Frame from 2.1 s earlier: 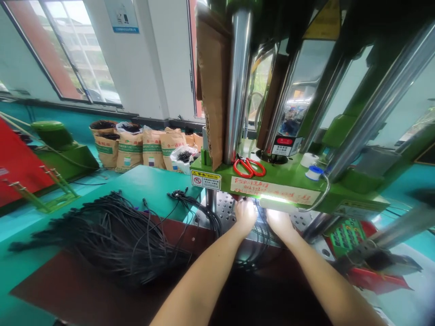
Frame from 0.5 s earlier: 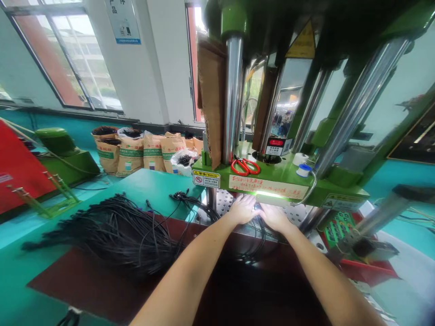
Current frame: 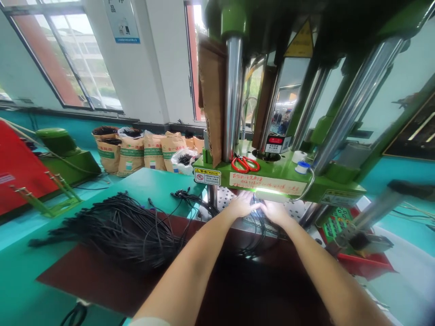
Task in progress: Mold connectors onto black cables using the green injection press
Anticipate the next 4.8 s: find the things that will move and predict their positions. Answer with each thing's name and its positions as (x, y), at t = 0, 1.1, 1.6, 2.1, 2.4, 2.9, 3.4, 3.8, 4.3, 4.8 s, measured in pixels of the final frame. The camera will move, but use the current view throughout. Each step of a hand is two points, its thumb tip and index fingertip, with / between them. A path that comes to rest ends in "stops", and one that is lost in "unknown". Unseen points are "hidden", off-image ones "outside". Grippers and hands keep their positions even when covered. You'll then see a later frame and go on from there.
left hand: (257, 204)/(255, 192) (272, 306)/(273, 276) unknown

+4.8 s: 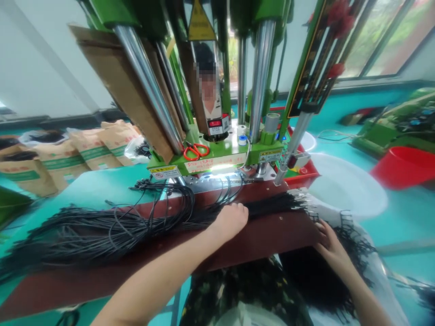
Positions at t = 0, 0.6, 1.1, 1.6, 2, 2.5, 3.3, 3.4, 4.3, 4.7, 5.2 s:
small bunch of black cables: (248, 210) (244, 191) (240, 200) (265, 208) (269, 189) (274, 191) (276, 187) (276, 187) (273, 187) (284, 196) (290, 201)
left hand: (239, 214)/(241, 213) (236, 200)/(235, 202) (232, 211)/(230, 216) (259, 218)/(254, 223) (272, 193)/(265, 197) (272, 192)/(268, 202) (274, 195)/(264, 195) (273, 196)/(264, 194) (272, 196)/(263, 198) (281, 204)/(274, 204) (286, 204)/(281, 211)
right hand: (313, 237)/(319, 219) (318, 230)/(315, 215) (259, 248)/(249, 238) (292, 195)/(297, 172) (299, 194)/(289, 184) (298, 191)/(297, 184) (298, 191)/(301, 180) (298, 189)/(300, 182) (307, 190)/(298, 185) (326, 176)/(318, 175) (350, 208)/(337, 207)

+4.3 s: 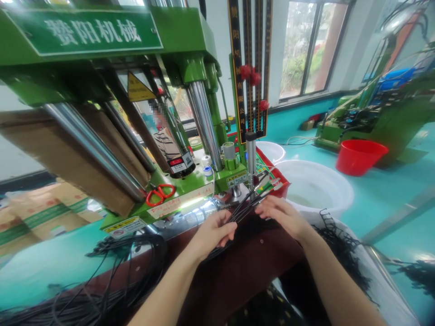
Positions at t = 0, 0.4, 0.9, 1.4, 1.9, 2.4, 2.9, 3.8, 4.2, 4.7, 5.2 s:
small bunch of black cables: (239, 214) (248, 221) (253, 226) (225, 247) (239, 277) (240, 285) (242, 291) (231, 296) (220, 280) (222, 285) (237, 272)
metal connector jig bar: hidden hidden hidden hidden (230, 205) (230, 205) (230, 205) (230, 205) (228, 206) (236, 224) (241, 225)
left hand: (238, 224)/(231, 228) (247, 230)/(244, 231) (250, 230)/(250, 237) (244, 224)/(239, 232) (240, 275)/(248, 280) (250, 271)/(256, 280) (252, 257)/(259, 271) (238, 248)/(245, 263) (214, 248)/(222, 251) (227, 248)/(227, 258) (250, 251)/(246, 260)
right hand: (268, 208)/(262, 204) (276, 193)/(269, 194) (298, 221)/(287, 224) outside (242, 255)/(245, 259) (237, 260)/(226, 252) (223, 253)/(213, 254) (209, 270)/(198, 267) (233, 206)/(227, 202) (249, 237)/(241, 232) (252, 238)/(247, 229)

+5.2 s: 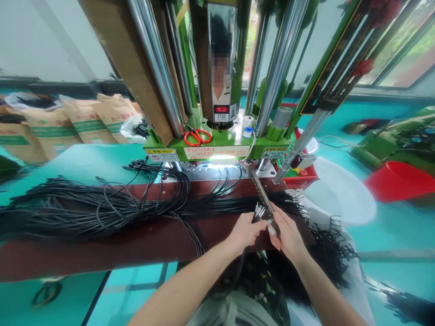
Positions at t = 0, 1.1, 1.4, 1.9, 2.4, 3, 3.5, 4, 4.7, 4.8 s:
small bunch of black cables: (251, 231) (249, 234) (247, 235) (244, 233) (242, 236) (241, 235) (242, 235) (240, 235) stops
metal connector jig bar: (262, 197) (261, 198) (257, 198) (262, 196) (259, 198) (255, 201) stops
left hand: (270, 220)/(262, 225) (265, 212)/(262, 221) (261, 210)/(259, 219) (250, 201)/(252, 210) (256, 209)/(250, 212) (247, 199)/(247, 206) (252, 204)/(244, 211) unknown
right hand: (274, 211)/(268, 202) (272, 215)/(267, 204) (268, 217)/(263, 205) (273, 214)/(268, 203) (270, 214)/(265, 204) (267, 215)/(262, 206) stops

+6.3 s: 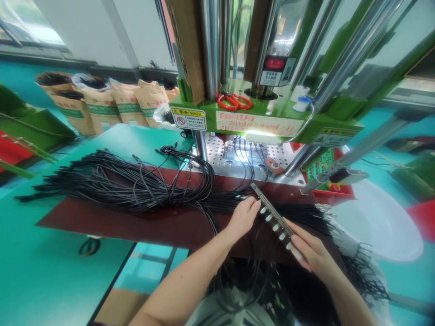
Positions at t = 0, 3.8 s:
small bunch of black cables: (258, 241) (269, 212)
metal connector jig bar: (247, 144) (257, 150)
metal connector jig bar: (274, 216) (290, 204)
left hand: (260, 201)/(256, 212) (260, 169)/(260, 174)
right hand: (291, 234)/(283, 220) (280, 143)/(276, 150)

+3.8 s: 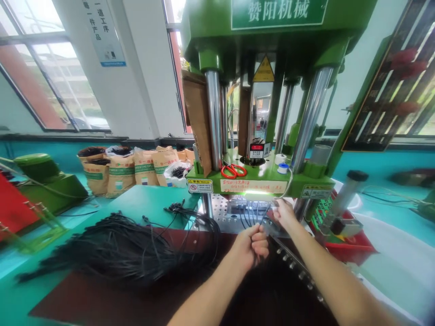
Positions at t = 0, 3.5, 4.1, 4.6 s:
small bunch of black cables: (277, 276) (250, 232) (251, 229) hidden
left hand: (260, 224)/(260, 231) (253, 211)/(255, 214) (238, 207)/(236, 202) unknown

